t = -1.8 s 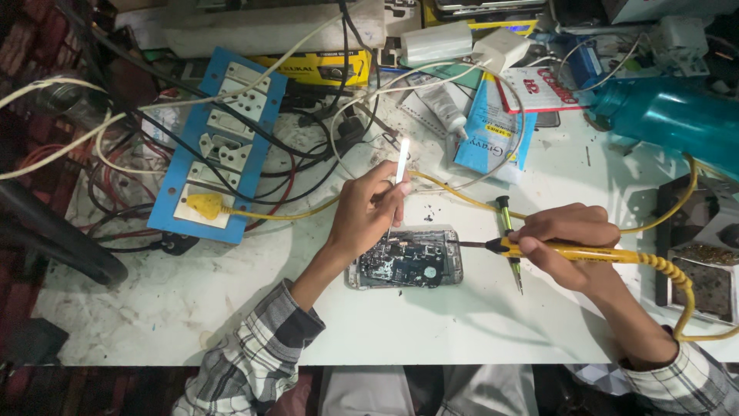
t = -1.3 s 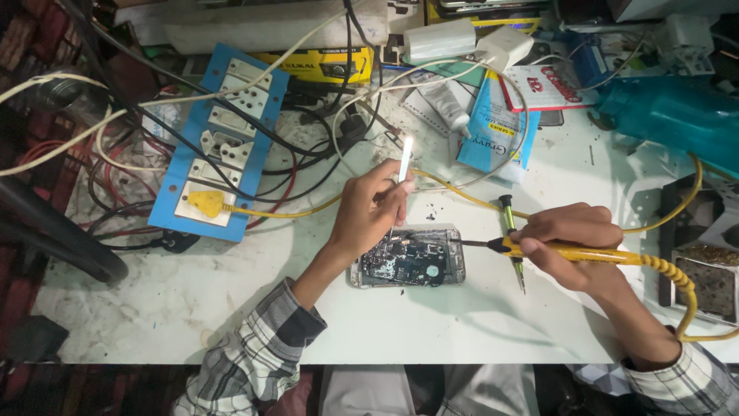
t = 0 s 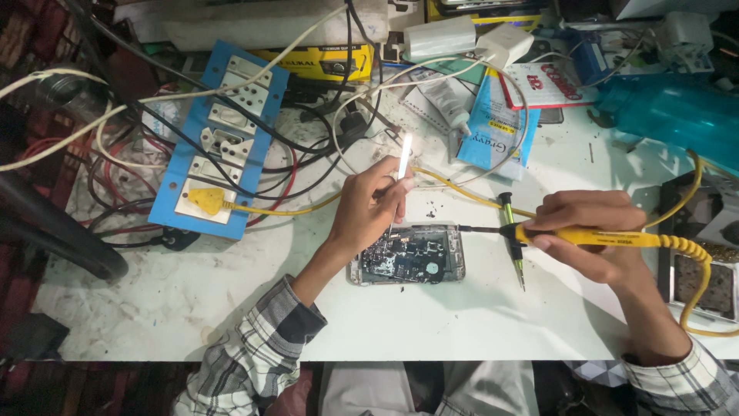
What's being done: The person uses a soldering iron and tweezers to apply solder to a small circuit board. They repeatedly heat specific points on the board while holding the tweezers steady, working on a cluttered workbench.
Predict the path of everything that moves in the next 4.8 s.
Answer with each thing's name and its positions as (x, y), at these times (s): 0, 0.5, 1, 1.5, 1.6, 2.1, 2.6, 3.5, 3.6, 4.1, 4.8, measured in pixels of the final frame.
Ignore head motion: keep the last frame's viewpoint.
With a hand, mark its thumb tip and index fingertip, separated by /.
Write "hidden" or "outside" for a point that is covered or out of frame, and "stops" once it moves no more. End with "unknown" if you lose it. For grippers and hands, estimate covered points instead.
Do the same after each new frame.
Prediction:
yellow soldering iron: (574, 237) (559, 245) (559, 247) (556, 248) (558, 245) (557, 249) (556, 251) (549, 254) (549, 255) (541, 259) (541, 259)
right hand: (537, 239)/(533, 219) (519, 250)/(514, 236) (520, 250)/(515, 238) (517, 252)/(511, 238) (520, 248)/(515, 237) (521, 249)/(519, 245) (521, 249)/(518, 244) (512, 252)/(510, 247) (513, 253)/(508, 248) (503, 258)/(500, 249) (500, 259)/(500, 251)

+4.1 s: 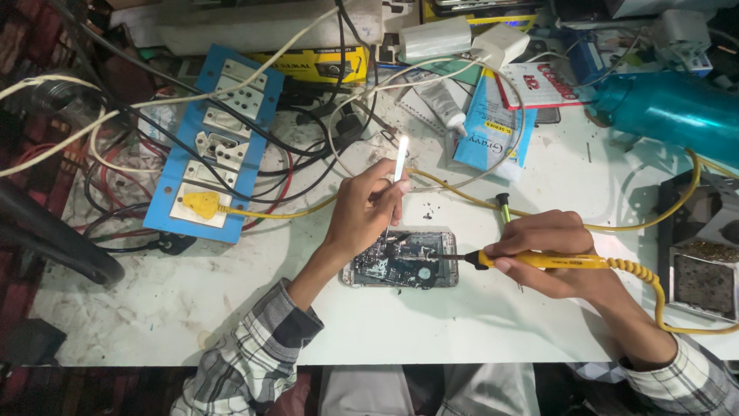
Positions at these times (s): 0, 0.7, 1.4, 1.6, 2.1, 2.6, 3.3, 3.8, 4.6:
yellow soldering iron: (538, 261) (537, 262) (547, 257) (554, 253) stops
right hand: (500, 261)/(497, 252) (497, 262)/(497, 254) (514, 255)/(507, 250) (522, 250)/(516, 247) (522, 247)/(520, 249) (521, 244)/(521, 248) (515, 242)/(516, 242) (522, 236)/(518, 234) (521, 239)/(523, 243)

